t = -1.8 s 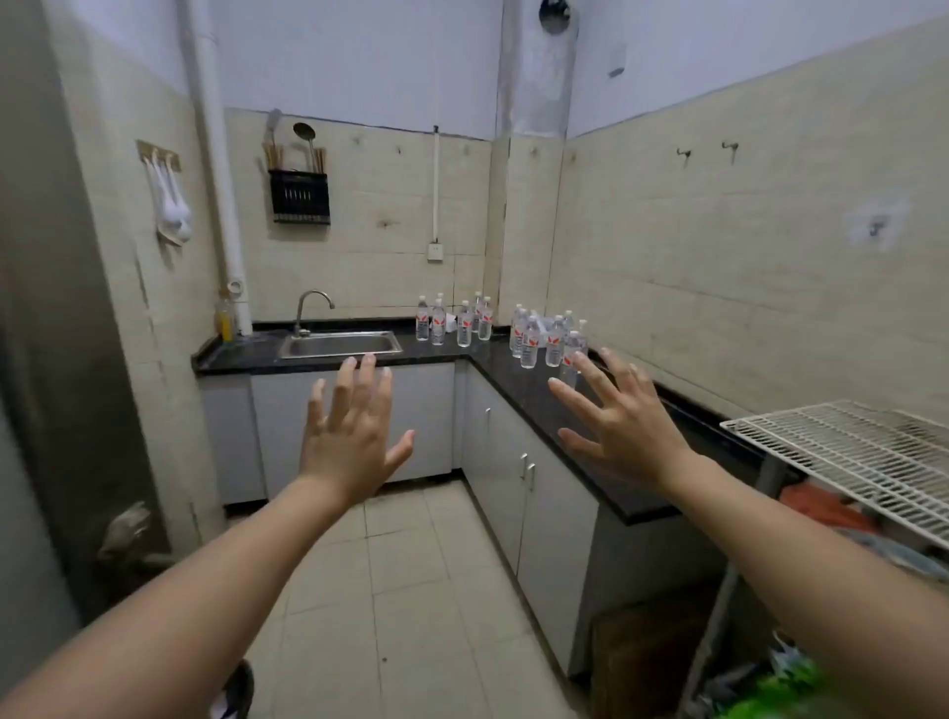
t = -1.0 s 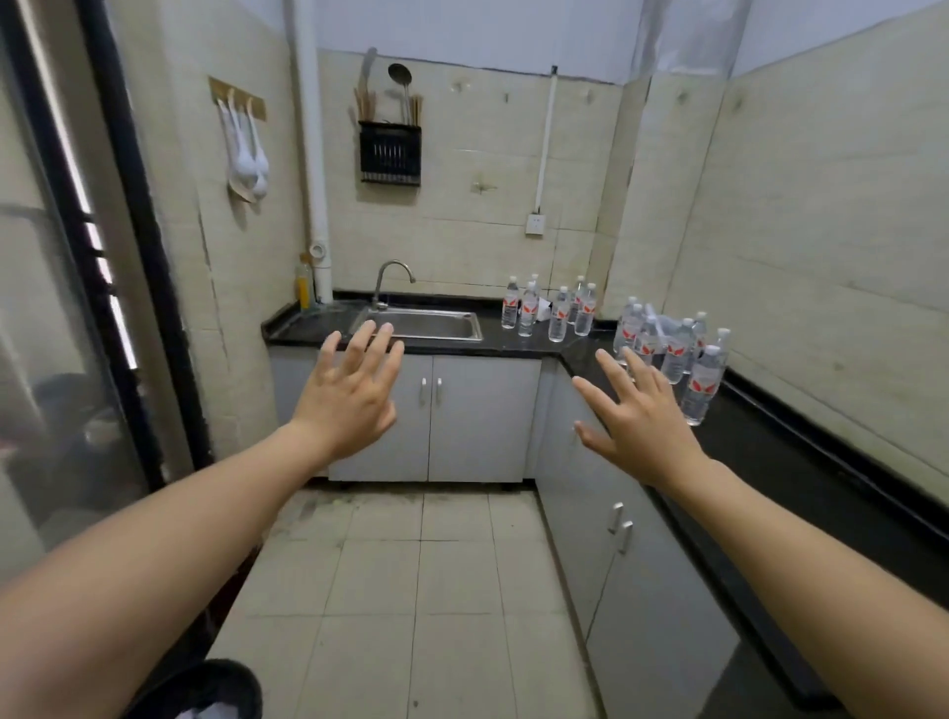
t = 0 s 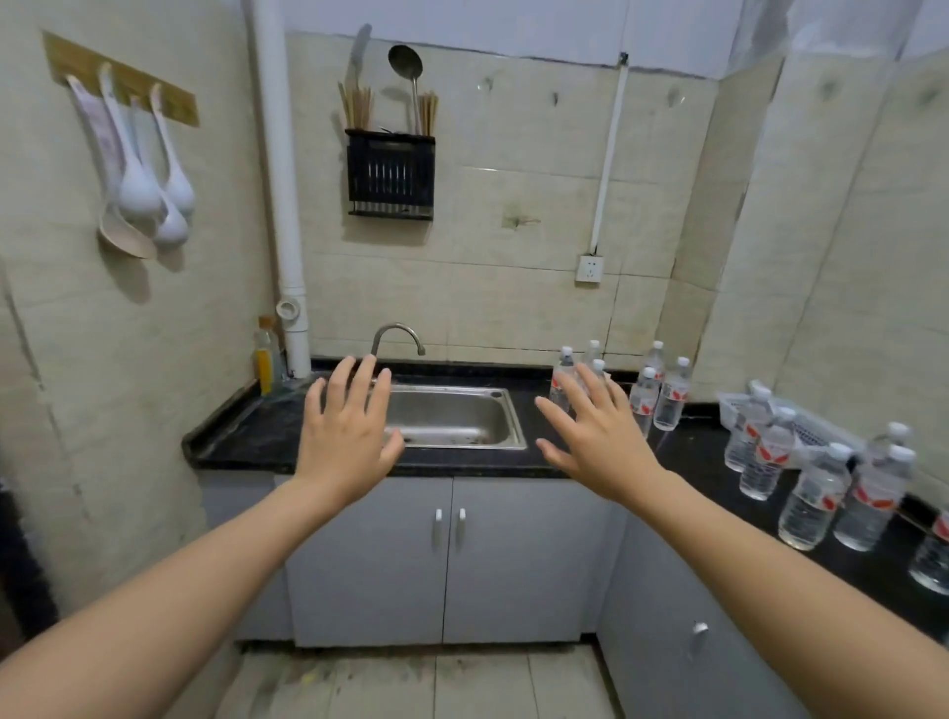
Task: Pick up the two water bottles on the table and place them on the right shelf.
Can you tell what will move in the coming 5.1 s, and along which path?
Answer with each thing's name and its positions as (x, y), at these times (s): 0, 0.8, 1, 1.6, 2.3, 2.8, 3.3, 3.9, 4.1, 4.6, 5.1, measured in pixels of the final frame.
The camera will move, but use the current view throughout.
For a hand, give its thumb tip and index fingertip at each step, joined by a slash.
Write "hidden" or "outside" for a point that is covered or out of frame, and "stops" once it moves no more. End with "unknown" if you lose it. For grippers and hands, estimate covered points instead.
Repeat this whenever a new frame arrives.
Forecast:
clear water bottle with red label: (598, 385) (598, 385) (598, 385) (598, 385) (598, 385) (592, 391) (596, 392) (687, 425) (723, 456) (926, 664) outside
clear water bottle with red label: (642, 402) (642, 402) (642, 402) (642, 402) (642, 402) (636, 404) (638, 410) (738, 472) (792, 529) outside hidden
left hand: (393, 429)/(374, 384) (491, 373)/(486, 350) (540, 381)/(537, 359) (570, 414)/(559, 402) (596, 408)/(575, 391) (605, 409)/(583, 390) (607, 408)/(594, 395) (693, 445)/(691, 434) (728, 480)/(729, 466) outside/(939, 680) outside
right hand: (542, 442)/(550, 407) (574, 435)/(586, 408) (615, 434)/(627, 412) (608, 426)/(616, 434) (630, 425)/(653, 419) (622, 411)/(641, 399) (624, 411)/(644, 410) (718, 472)/(748, 472) (767, 522)/(806, 534) outside unknown

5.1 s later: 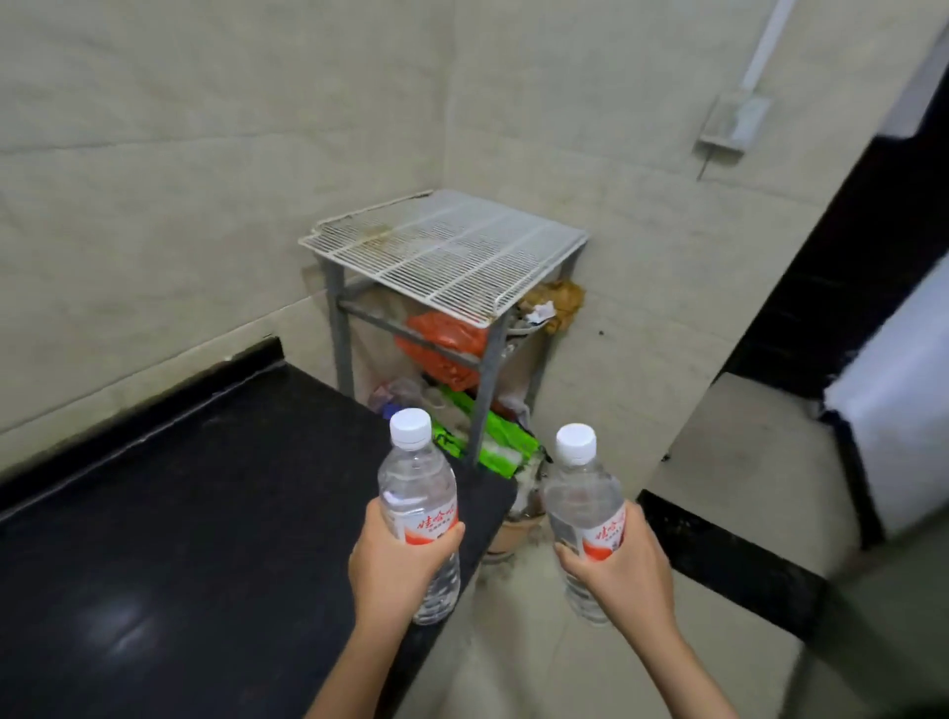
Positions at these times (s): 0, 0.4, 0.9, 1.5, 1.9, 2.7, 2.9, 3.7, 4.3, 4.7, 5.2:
clear water bottle with red label: (421, 516) (588, 418) (595, 282) (452, 178) (389, 190) (356, 183) (379, 175) (392, 178) (387, 180) (387, 180) hidden
clear water bottle with red label: (586, 522) (717, 433) (727, 286) (601, 167) (507, 145) (457, 143) (455, 144) (454, 145) (475, 132) hidden hidden
left hand: (462, 525)/(415, 504) (631, 426)/(592, 407) (662, 283)/(629, 257) (533, 157)/(491, 161) (460, 158)/(425, 163) (427, 148)/(398, 147) (443, 145)/(415, 140) (449, 143)/(424, 146) (431, 162)/(394, 154) (410, 248)/(371, 252) outside
right hand: (551, 547)/(590, 512) (682, 445)/(721, 429) (700, 303)/(727, 283) (582, 175)/(594, 159) (492, 151)/(500, 140) (442, 149)/(457, 138) (442, 152)/(458, 142) (443, 162)/(454, 151) (468, 162)/(464, 145) (430, 233)/(405, 224) (684, 448)/(642, 452)

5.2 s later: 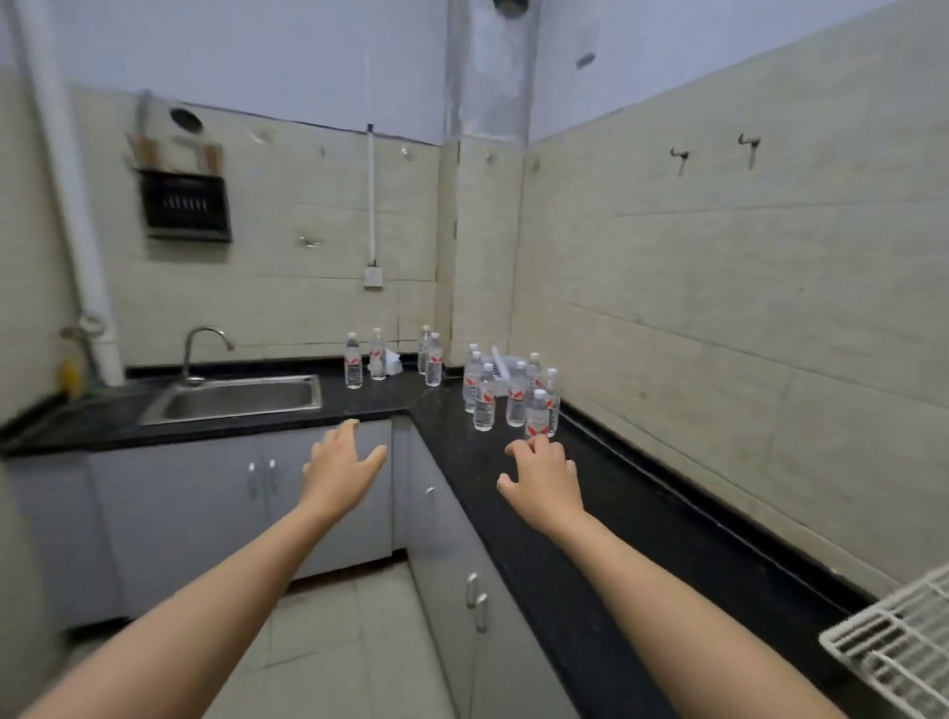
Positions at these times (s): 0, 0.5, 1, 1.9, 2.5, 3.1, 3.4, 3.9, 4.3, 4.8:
left hand: (380, 444)/(350, 420) (179, 454)/(152, 436) (162, 379)/(140, 366) (249, 372)/(244, 371) (340, 363)/(337, 361) (347, 357)/(336, 353) (359, 354)/(345, 351) (361, 352)/(345, 344) (356, 362)/(348, 349) (359, 357)/(352, 356)
right hand: (503, 469)/(510, 445) (370, 460)/(382, 442) (322, 392)/(330, 381) (320, 384)/(329, 374) (377, 369)/(384, 360) (377, 361)/(382, 351) (373, 355)/(381, 344) (365, 346)/(378, 341) (370, 350)/(380, 344) (374, 356)/(386, 349)

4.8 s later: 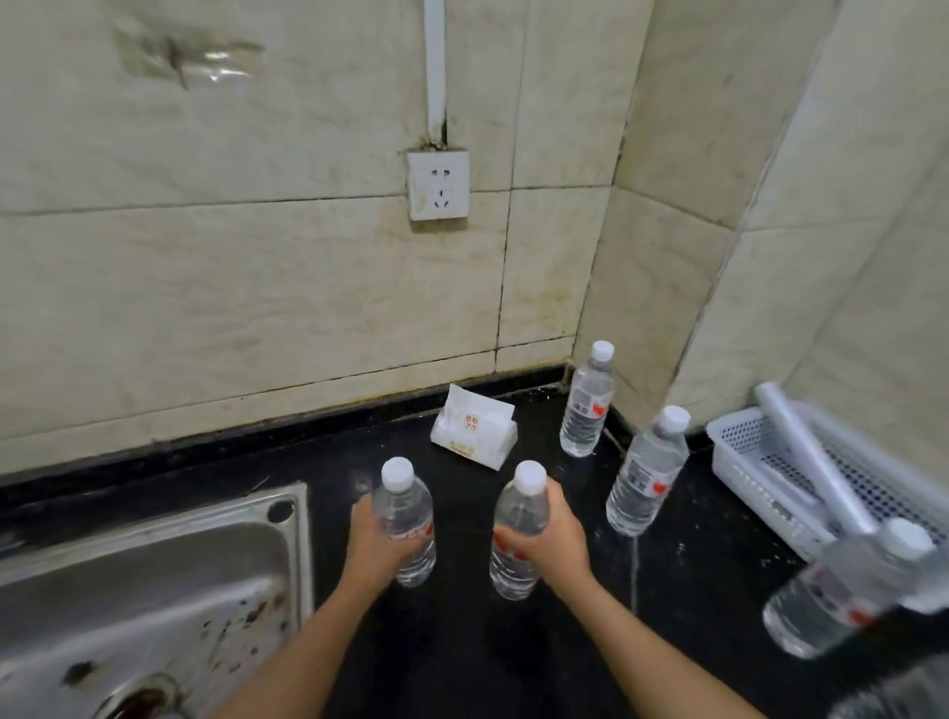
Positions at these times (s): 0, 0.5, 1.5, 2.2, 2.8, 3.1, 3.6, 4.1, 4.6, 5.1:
clear water bottle with red label: (405, 522) (440, 679) hidden hidden hidden hidden hidden hidden hidden hidden
clear water bottle with red label: (519, 531) outside hidden hidden hidden hidden hidden hidden hidden hidden
left hand: (437, 531)/(412, 514) outside/(442, 638) unknown
right hand: (493, 531)/(522, 479) outside/(621, 715) unknown

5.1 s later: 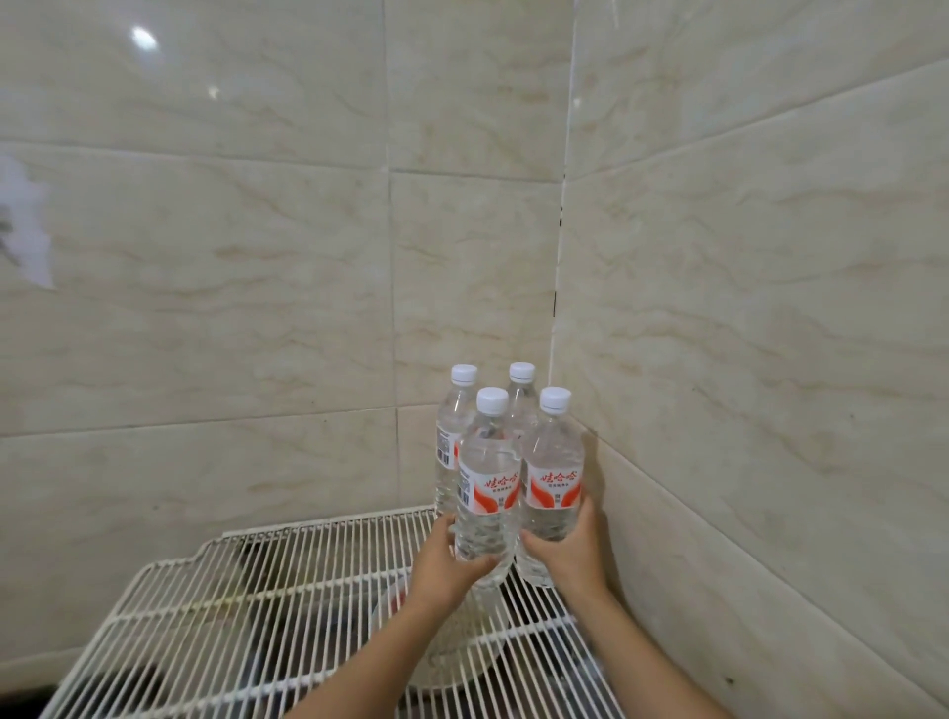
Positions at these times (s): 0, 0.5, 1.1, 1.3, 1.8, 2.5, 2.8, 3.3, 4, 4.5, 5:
left hand: (502, 557)/(466, 510) (491, 559)/(456, 507) outside outside unknown
right hand: (513, 536)/(553, 485) (516, 525)/(583, 466) outside/(167, 616) outside unknown

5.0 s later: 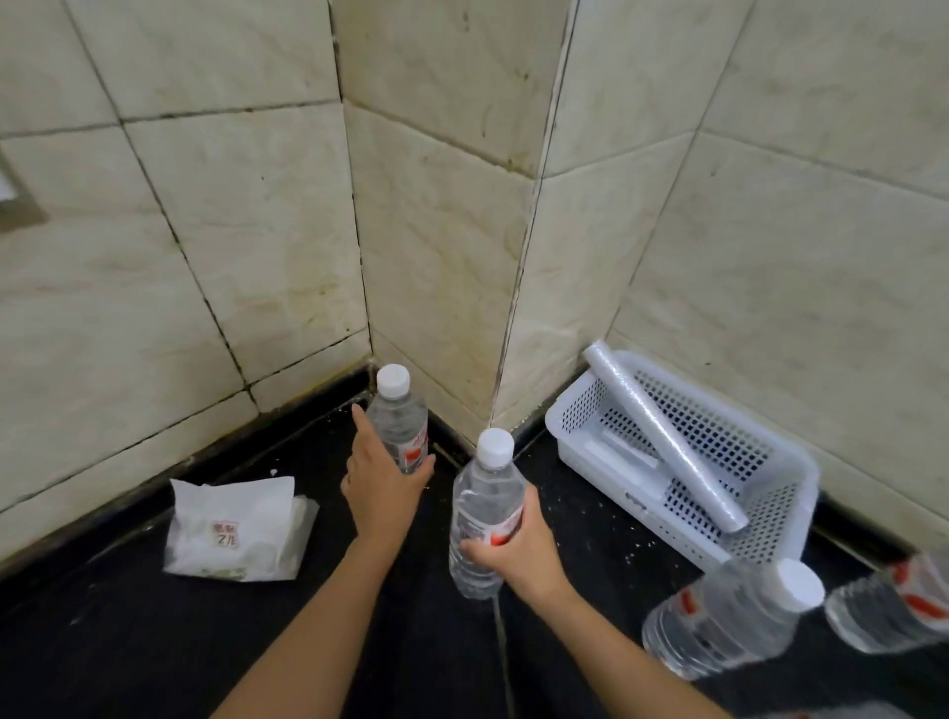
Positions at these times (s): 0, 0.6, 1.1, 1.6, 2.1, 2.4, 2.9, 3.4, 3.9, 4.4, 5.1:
clear water bottle with red label: (397, 427) (387, 505) outside outside hidden hidden hidden hidden hidden hidden hidden
clear water bottle with red label: (485, 514) (490, 543) (554, 675) outside hidden hidden hidden hidden hidden hidden hidden
left hand: (435, 456)/(352, 404) (422, 509)/(374, 446) outside/(356, 672) outside unknown
right hand: (462, 553)/(490, 480) (458, 578)/(500, 516) outside/(571, 635) outside unknown

